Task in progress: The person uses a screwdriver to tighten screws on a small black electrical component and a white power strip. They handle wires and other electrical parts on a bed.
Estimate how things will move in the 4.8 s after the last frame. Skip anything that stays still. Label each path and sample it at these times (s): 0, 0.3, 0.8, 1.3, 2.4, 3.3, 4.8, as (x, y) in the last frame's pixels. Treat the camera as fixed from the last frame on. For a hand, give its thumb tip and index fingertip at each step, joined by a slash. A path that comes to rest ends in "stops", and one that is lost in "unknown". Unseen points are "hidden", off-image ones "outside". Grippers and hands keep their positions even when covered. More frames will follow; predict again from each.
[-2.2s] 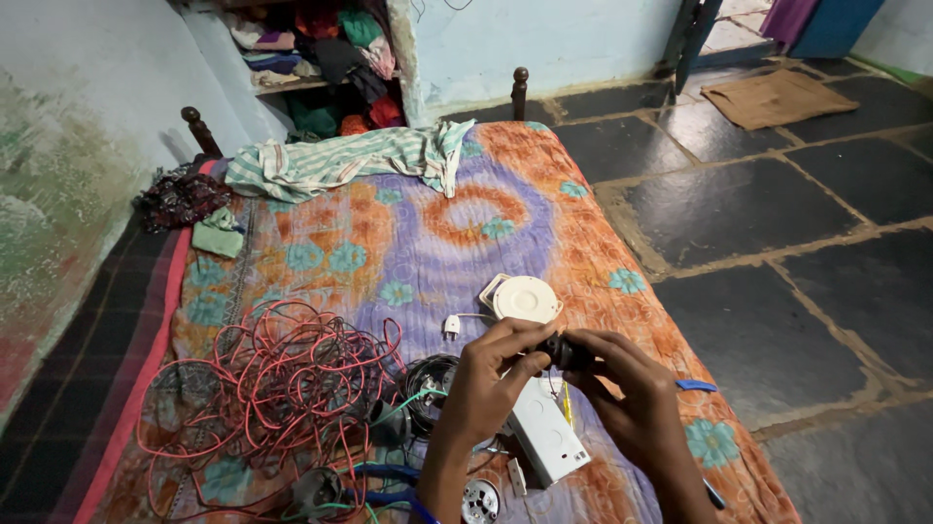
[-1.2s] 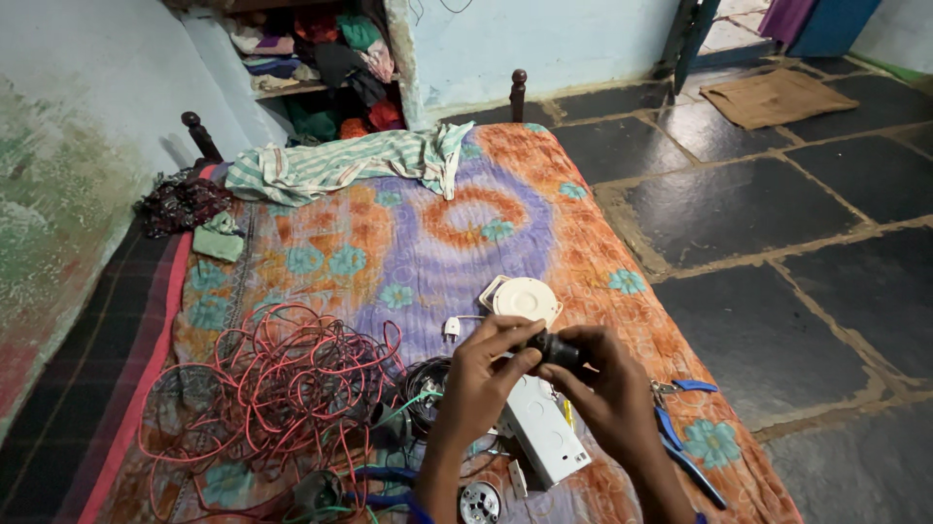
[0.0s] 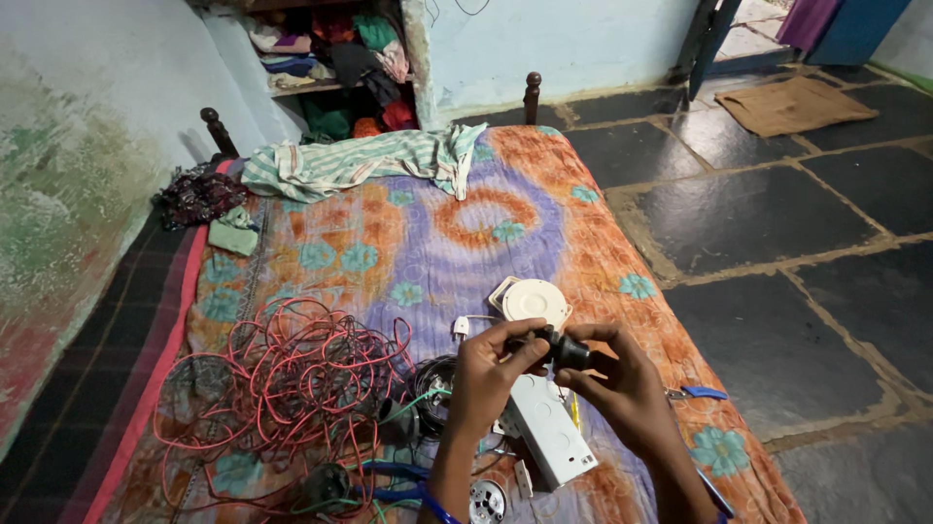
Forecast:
black bulb holder: (561, 349) (562, 346) (563, 347) (566, 346) (555, 339) (551, 340) (550, 377)
left hand: (543, 345)/(546, 324) (539, 343)/(541, 322) (544, 356)/(548, 332) (547, 350)/(560, 334) (531, 335)/(527, 310) (526, 326)/(529, 310) (481, 358)/(486, 357)
right hand: (565, 371)/(574, 334) (571, 369)/(576, 334) (570, 371)/(573, 332) (566, 359)/(562, 329) (548, 359)/(560, 322) (542, 358)/(556, 321) (541, 385)/(548, 365)

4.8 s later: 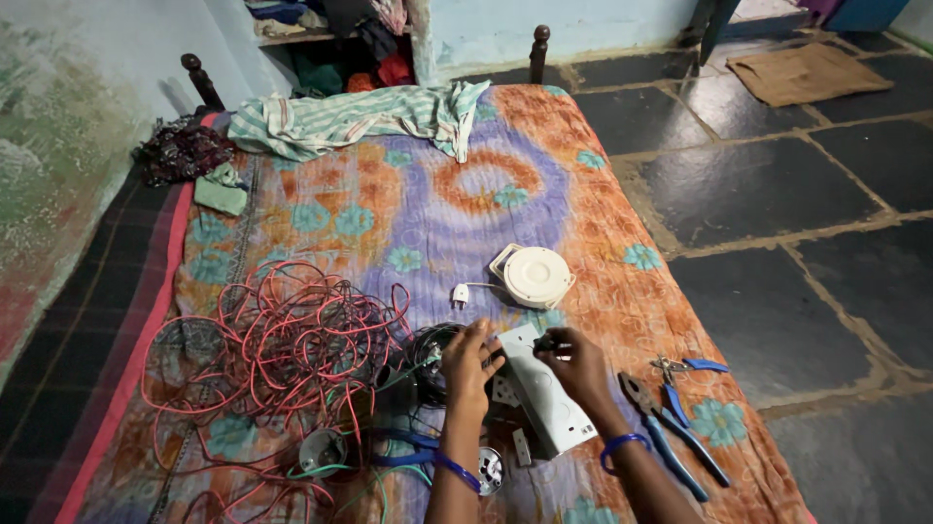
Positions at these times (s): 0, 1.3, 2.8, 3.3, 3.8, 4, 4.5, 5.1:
black bulb holder: (550, 345) (519, 350) (544, 378) stops
small white switch: hidden (553, 355) (556, 317) (530, 292) (529, 268) (531, 273) (446, 307) (381, 357)
left hand: (481, 325)/(486, 324) (491, 342)/(497, 341) (596, 449)/(593, 450) (597, 454)/(596, 447) (588, 446)/(590, 430) (541, 382)/(536, 379) (463, 324)/(438, 290) (395, 369)/(379, 339)
right hand: (540, 353)/(548, 333) (578, 333)/(572, 338) (552, 325)/(569, 317) (515, 293)/(520, 290) (536, 270)/(528, 260) (536, 278)/(530, 265) (469, 328)/(458, 315) (487, 338)/(481, 335)

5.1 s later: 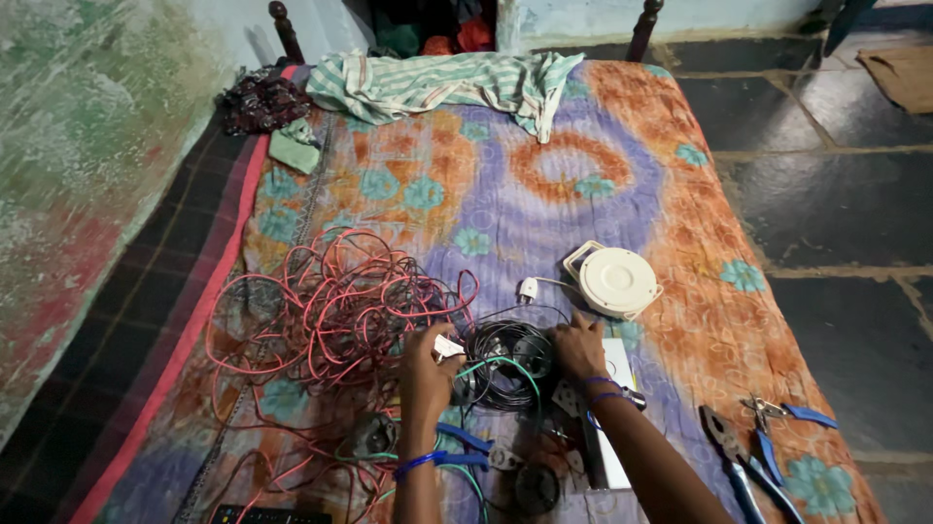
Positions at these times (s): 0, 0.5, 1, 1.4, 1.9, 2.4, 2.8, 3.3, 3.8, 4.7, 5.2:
white square socket: hidden hidden hidden hidden (516, 348) (661, 427) (641, 454) (632, 453) stops
left hand: (461, 361)/(448, 327) (427, 339)/(421, 323) (539, 351)/(532, 341) (495, 354)/(485, 354) (477, 348)/(472, 348) (529, 364)/(528, 359) (605, 412)/(599, 402) (485, 345)/(488, 345) (451, 336)/(453, 347) (514, 368)/(513, 363) (534, 383)/(532, 373)
right hand: (556, 340)/(549, 336) (587, 332)/(576, 326) (560, 339)/(545, 340) (498, 356)/(513, 346) (526, 341)/(530, 338) (685, 411)/(664, 409) (661, 435)/(648, 433) (663, 402)/(667, 399) (542, 380)/(544, 375) (541, 382)/(550, 380) (569, 402)/(567, 396)

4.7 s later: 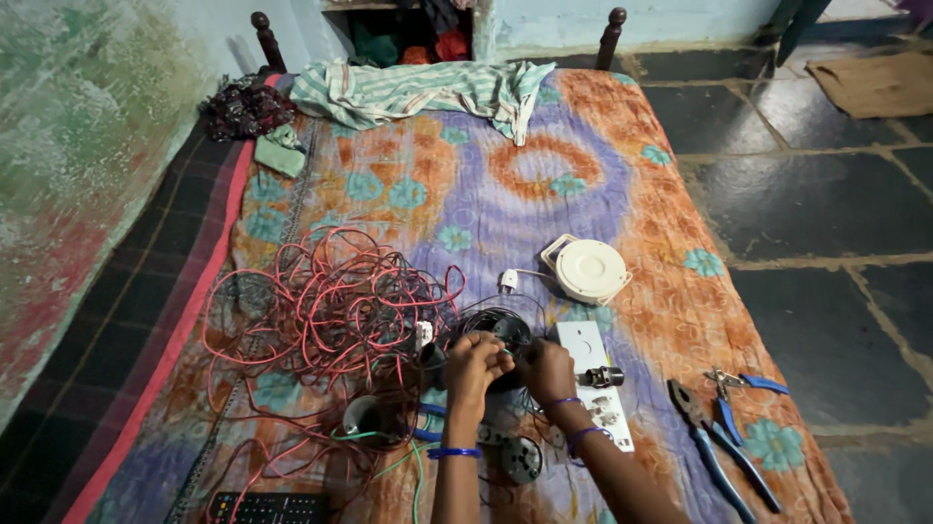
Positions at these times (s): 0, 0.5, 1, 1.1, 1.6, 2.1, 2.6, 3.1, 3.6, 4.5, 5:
left hand: (493, 342)/(493, 338) (513, 357)/(511, 348) (547, 364)/(552, 353) (551, 363)/(556, 353) (573, 363)/(577, 356) (592, 412)/(588, 387) (605, 401)/(591, 400) (594, 382)/(575, 398) (582, 373)/(570, 390) (589, 337)/(612, 350) (598, 443)/(598, 374)
right hand: (519, 356)/(527, 355) (545, 375)/(544, 370) (567, 364)/(556, 358) (573, 362)/(561, 354) (603, 361)/(592, 362) (660, 408)/(653, 397) (618, 421)/(619, 415) (620, 411)/(609, 428) (619, 408)/(610, 436) (609, 384)/(612, 377) (652, 409)/(645, 415)

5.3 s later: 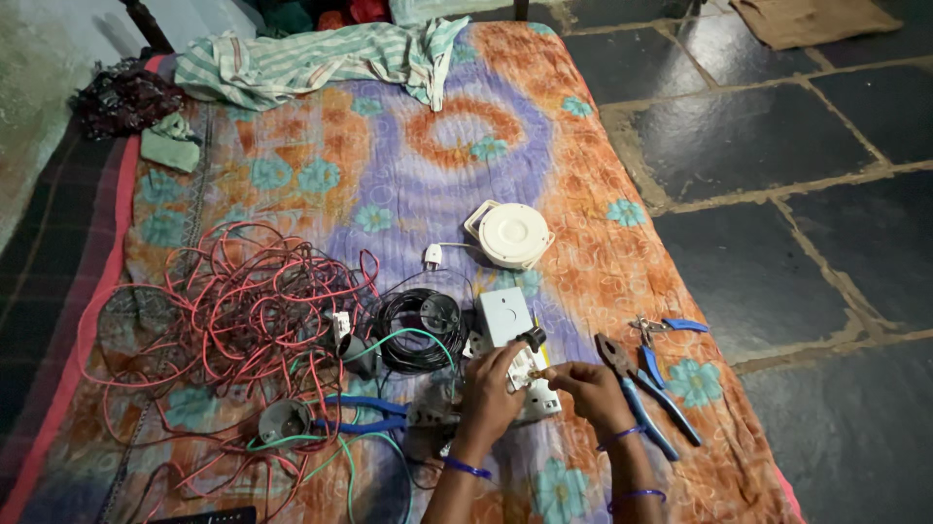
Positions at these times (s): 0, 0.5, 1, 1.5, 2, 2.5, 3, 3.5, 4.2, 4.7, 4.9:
white square socket: (522, 368) (527, 342) (528, 339) (528, 341) (523, 335) (536, 335) (546, 329) (551, 328) (527, 326) (522, 324) (483, 309)
left hand: (522, 385)/(522, 342) (537, 352)/(518, 311) (532, 348)/(518, 309) (532, 343)/(515, 306) (533, 341)/(510, 299) (538, 341)/(520, 300) (548, 332)/(528, 298) (518, 330)/(537, 303) (537, 344)/(516, 294) (531, 340)/(509, 292) (503, 320)/(470, 281)
right hand: (552, 372)/(548, 377) (552, 353)/(554, 351) (538, 353)/(545, 346) (531, 349)/(547, 346) (587, 340)/(588, 333) (561, 354)/(564, 342) (553, 355)/(554, 341) (550, 353)/(557, 341) (586, 326)/(584, 324) (579, 351)/(571, 336) (593, 327)/(577, 317)

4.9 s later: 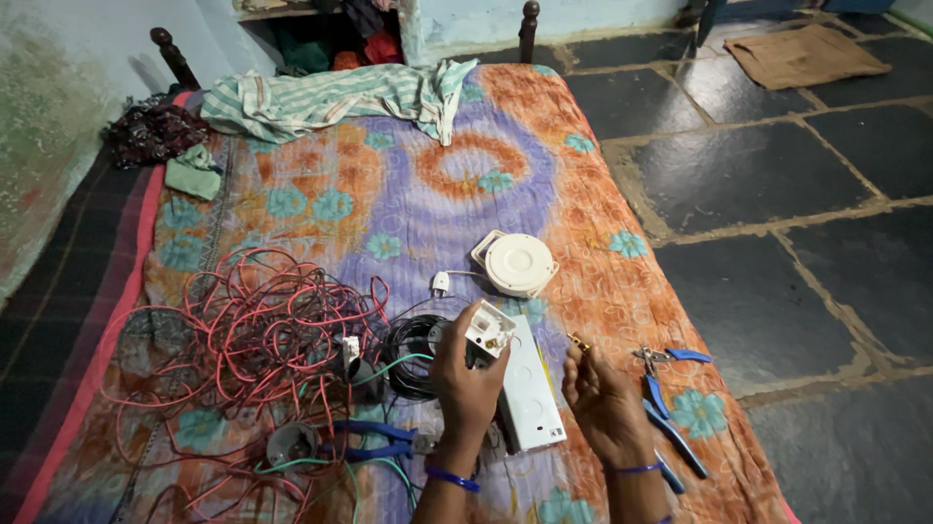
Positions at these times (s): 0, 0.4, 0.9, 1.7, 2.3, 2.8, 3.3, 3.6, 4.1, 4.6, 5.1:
white square socket: (490, 329) (496, 329) (504, 332) (526, 342) (528, 344) (533, 344) (537, 345) (520, 347) (488, 338) (504, 336) (509, 334)
small brass terminal: (580, 344) (581, 341) (576, 350) (543, 343) hidden hidden hidden hidden hidden hidden hidden
left hand: (508, 341)/(477, 302) (512, 341)/(482, 304) (519, 347)/(491, 304) (524, 358)/(509, 310) (538, 355)/(514, 311) (528, 347)/(520, 310) (542, 357)/(524, 321) (528, 362)/(508, 320) (511, 349)/(482, 319) (521, 358)/(495, 316) (521, 354)/(497, 314)
right hand: (597, 351)/(581, 341) (602, 360)/(582, 337) (589, 358)/(575, 344) (557, 341)/(557, 333) (575, 333)/(574, 325) (554, 351)/(555, 337) (555, 346)/(572, 343) (545, 345)/(543, 347) (670, 378)/(674, 389) (554, 383)/(561, 390) (582, 365)/(590, 362)

